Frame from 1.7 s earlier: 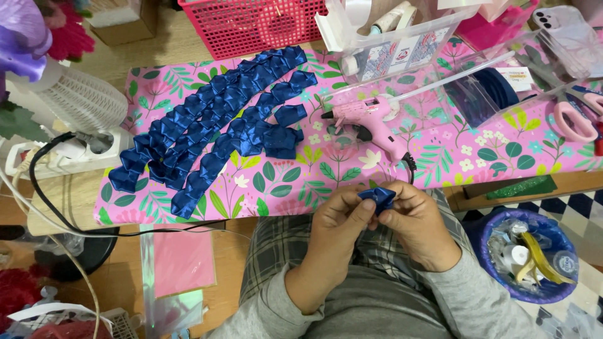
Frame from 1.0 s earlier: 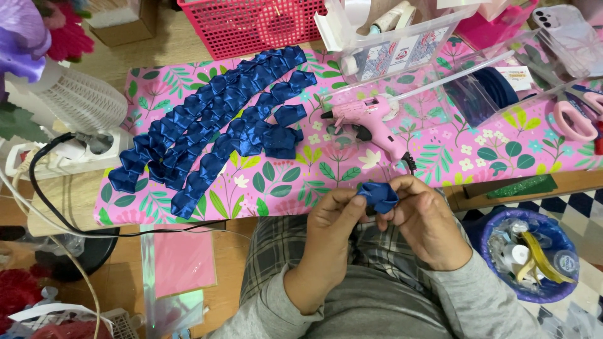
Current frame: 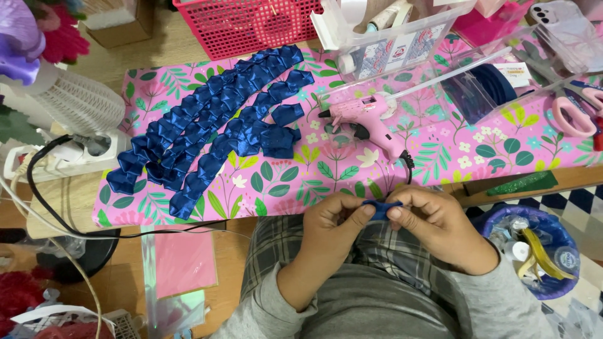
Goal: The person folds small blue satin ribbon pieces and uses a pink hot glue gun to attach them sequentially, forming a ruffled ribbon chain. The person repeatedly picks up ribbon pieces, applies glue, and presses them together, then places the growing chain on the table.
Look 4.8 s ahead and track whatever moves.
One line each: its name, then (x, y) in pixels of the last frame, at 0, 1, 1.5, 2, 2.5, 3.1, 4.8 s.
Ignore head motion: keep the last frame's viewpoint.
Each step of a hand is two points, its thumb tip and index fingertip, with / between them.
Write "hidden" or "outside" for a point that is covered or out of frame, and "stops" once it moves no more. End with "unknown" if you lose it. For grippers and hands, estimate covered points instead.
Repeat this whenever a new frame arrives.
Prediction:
folded blue ribbon piece: (381, 209) (380, 205) (378, 206) (382, 197) (372, 188) (362, 181) hidden
left hand: (371, 210)/(367, 208) (368, 205)/(363, 207) (366, 204)/(363, 207) (369, 205)/(363, 188) (360, 198)/(354, 179) (350, 197)/(346, 185) (241, 254)/(218, 234)
right hand: (392, 211)/(391, 223) (384, 214)/(396, 229) (388, 214)/(391, 218) (394, 201)/(391, 186) (391, 191)/(387, 170) (383, 192)/(382, 170) unknown

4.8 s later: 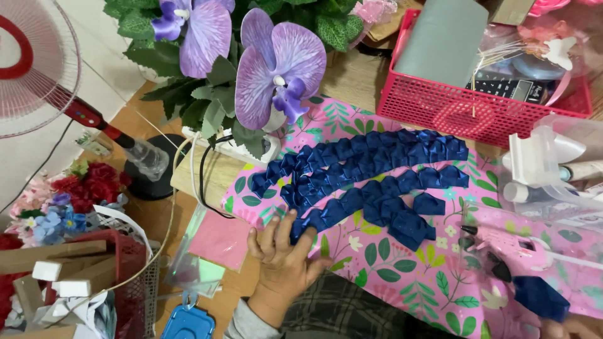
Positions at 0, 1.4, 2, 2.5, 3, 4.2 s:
blue satin ribbon chain: (369, 193) (369, 193) (369, 193) (369, 193) (376, 185) (204, 214)
folded blue ribbon piece: hidden outside outside outside outside (495, 333)
left hand: (333, 265)/(314, 231) (424, 249)/(395, 212) (456, 248)/(426, 200) (482, 235)/(448, 198) (453, 192)/(440, 177) (213, 219)/(198, 171)

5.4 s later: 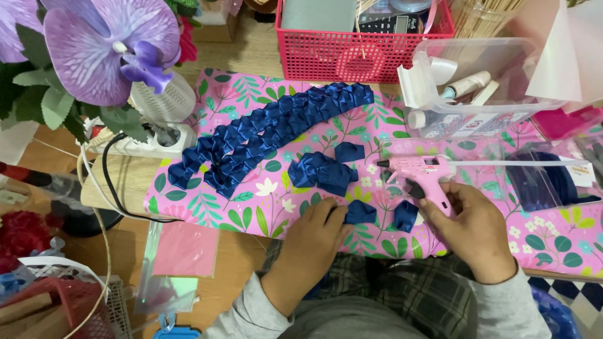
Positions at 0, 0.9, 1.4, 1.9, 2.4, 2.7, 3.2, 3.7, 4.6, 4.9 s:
pink hot glue gun: (424, 173) (460, 197) (422, 223) (484, 224) (420, 254) (420, 252) (421, 254) (421, 259) (452, 177) (448, 181)
blue satin ribbon chain: (352, 216) (334, 217) (340, 217) (343, 215) (337, 218) (324, 220) (313, 223) (317, 224) (345, 222) (352, 220)
folded blue ribbon piece: hidden (373, 214) (373, 214) (373, 214) (373, 214) (373, 214) (373, 214) (373, 214) (373, 214) (386, 214)
left hand: (350, 228)/(347, 208) (350, 231)/(356, 222) (341, 234)/(354, 225) (353, 236)/(353, 225) (352, 238)/(354, 227) (353, 240)/(354, 228) (353, 243)/(355, 230) (356, 245)/(355, 229) (355, 239)/(360, 226) (357, 241)/(361, 228)
right hand: (425, 205)/(441, 186) (450, 234)/(444, 214) (407, 256)/(399, 253) (452, 247)/(438, 225) (414, 281)/(406, 257) (413, 274)/(404, 248) (413, 272)/(408, 248) (417, 278)/(407, 246) (464, 189)/(485, 185) (406, 230)/(407, 217)

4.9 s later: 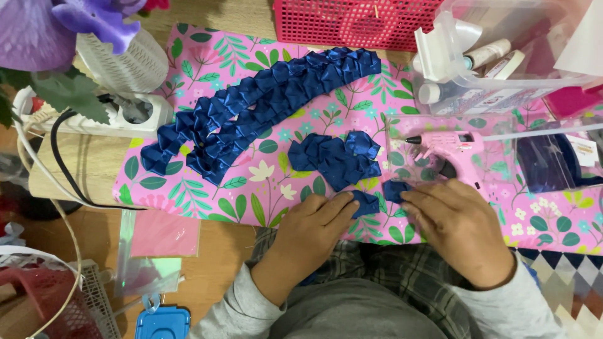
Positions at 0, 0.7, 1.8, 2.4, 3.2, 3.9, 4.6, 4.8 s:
pink hot glue gun: (453, 150) (453, 150) (453, 150) (453, 150) (452, 148) (515, 194) (445, 233) (441, 230)
folded blue ribbon piece: (397, 192) (379, 200) (369, 207) (386, 200) (403, 192) (399, 193) (387, 196) (379, 198)
left hand: (352, 217)/(356, 204) (352, 217)/(355, 204) (350, 219)/(355, 206) (353, 220)/(357, 205) (353, 218)/(376, 200) (364, 220)/(368, 202) (366, 223)/(367, 205) (364, 227)/(365, 206)
right hand: (404, 205)/(406, 192) (388, 207)/(390, 200) (370, 240)/(381, 207) (371, 251)/(373, 209) (450, 179)/(469, 159) (477, 226)/(470, 214) (419, 251)/(411, 222) (417, 250)/(410, 220)

